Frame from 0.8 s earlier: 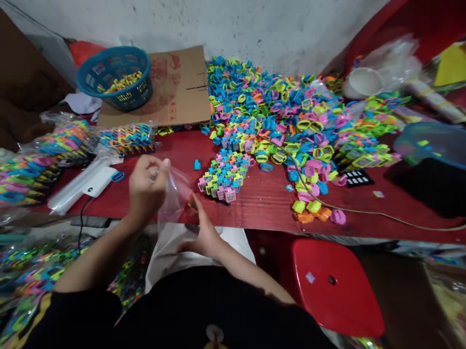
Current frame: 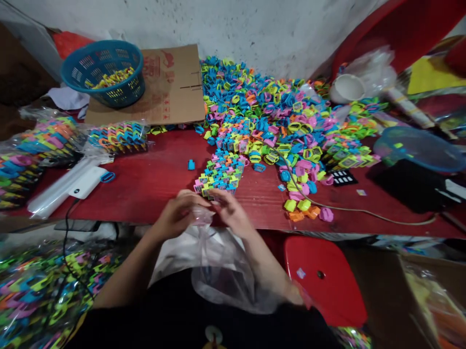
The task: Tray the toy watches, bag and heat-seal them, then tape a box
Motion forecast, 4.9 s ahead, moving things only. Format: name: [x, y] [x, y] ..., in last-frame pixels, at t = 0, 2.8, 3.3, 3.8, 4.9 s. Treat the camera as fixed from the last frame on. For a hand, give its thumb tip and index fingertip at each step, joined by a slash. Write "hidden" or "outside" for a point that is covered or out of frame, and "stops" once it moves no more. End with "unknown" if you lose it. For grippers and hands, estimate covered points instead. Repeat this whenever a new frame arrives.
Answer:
tray of toy watches: [220, 174] [221, 181] [223, 182] [220, 186] [212, 194]
clear plastic bag: [222, 267] [249, 202] [241, 206] [226, 207] [214, 209]
left hand: [200, 214]/[204, 210] [193, 199]/[196, 203] [199, 198]/[200, 202] [202, 198]/[194, 196] [194, 191]/[192, 197]

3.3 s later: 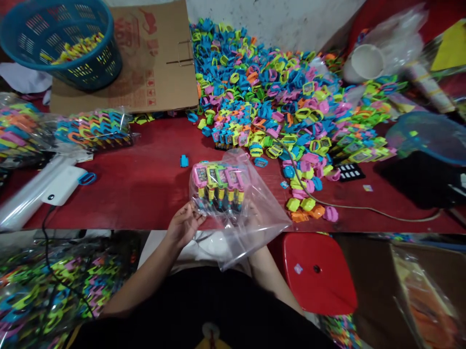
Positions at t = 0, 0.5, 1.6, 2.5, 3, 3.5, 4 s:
tray of toy watches: [220, 186] [216, 190] [208, 200] [202, 203] [199, 203] [201, 200] [189, 214]
clear plastic bag: [240, 211] [223, 211] [210, 216] [199, 218] [197, 216] [199, 215] [190, 222]
left hand: [192, 206]/[193, 207] [196, 203]/[187, 200] [186, 196]/[185, 201] [181, 200]/[178, 203] [176, 199]/[173, 203] [179, 183]/[176, 192] [117, 209]/[135, 206]
right hand: [238, 204]/[233, 203] [231, 198]/[235, 196] [230, 209]/[231, 212] [218, 221]/[219, 222] [217, 220]/[216, 226] [230, 195]/[227, 199] [249, 223]/[247, 225]

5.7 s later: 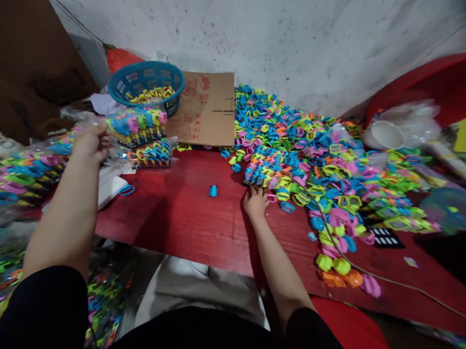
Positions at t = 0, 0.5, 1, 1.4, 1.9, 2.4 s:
tray of toy watches: [264, 170] [263, 171] [251, 191] [245, 199] stops
clear plastic bag: hidden hidden [89, 190] [80, 192] [216, 258] outside
left hand: [110, 115]/[104, 129] [101, 158]/[92, 168] [77, 202]/[74, 204] [58, 172]/[50, 181] [188, 257]/[176, 249] [222, 242]/[224, 241]
right hand: [248, 194]/[251, 187] [249, 194]/[251, 189] [234, 223]/[237, 214] [227, 240]/[227, 229] [239, 240]/[232, 238] [279, 271]/[272, 280]

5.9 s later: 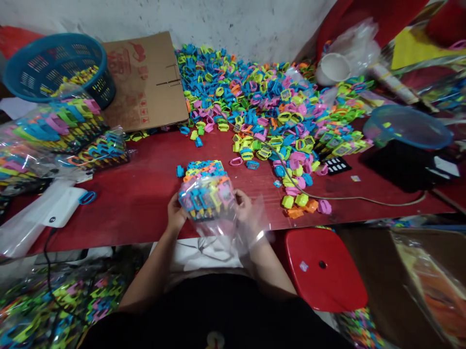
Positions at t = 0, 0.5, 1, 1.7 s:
tray of toy watches: [205, 190] [201, 210] [204, 211] [203, 225]
clear plastic bag: [222, 213] [202, 236] [207, 233] [204, 231]
left hand: [192, 201]/[185, 202] [184, 217]/[183, 221] [182, 212]/[181, 215] [158, 221]/[163, 221]
right hand: [226, 197]/[228, 199] [225, 232]/[226, 229] [229, 219]/[233, 221] [250, 219]/[251, 219]

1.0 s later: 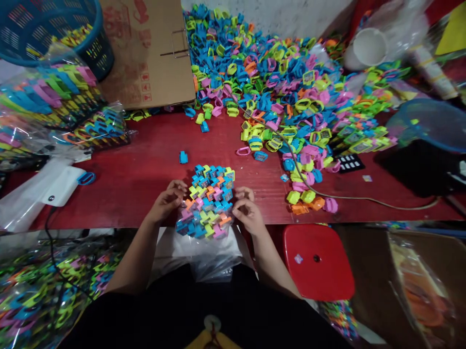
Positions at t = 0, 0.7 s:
tray of toy watches: [208, 202] [212, 217]
left hand: [183, 200]/[182, 203] [160, 215]/[165, 213]
right hand: [232, 211]/[235, 212] [264, 219]/[262, 217]

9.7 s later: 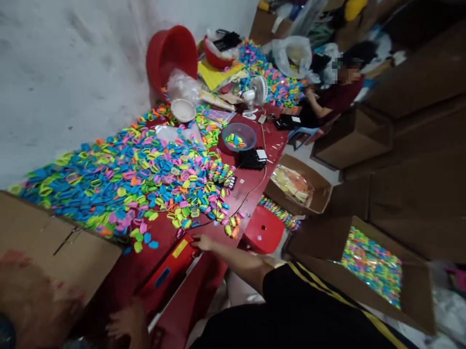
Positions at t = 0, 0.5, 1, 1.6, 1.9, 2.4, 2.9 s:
red heat sealer: [167, 276] [184, 242] hidden hidden hidden hidden hidden
black power cord with plug: hidden [239, 172] [252, 150] [260, 148] [263, 145] [275, 143] [275, 169]
white power strip with cable: [262, 119] [262, 119] [262, 119] [262, 119] [262, 119] [264, 125] [260, 137]
right hand: [191, 245]/[190, 242] [245, 175]/[242, 166] [251, 147]/[249, 146] [259, 140]/[258, 145] [265, 134]/[257, 142] [272, 129]/[264, 139] [270, 157]/[262, 165]

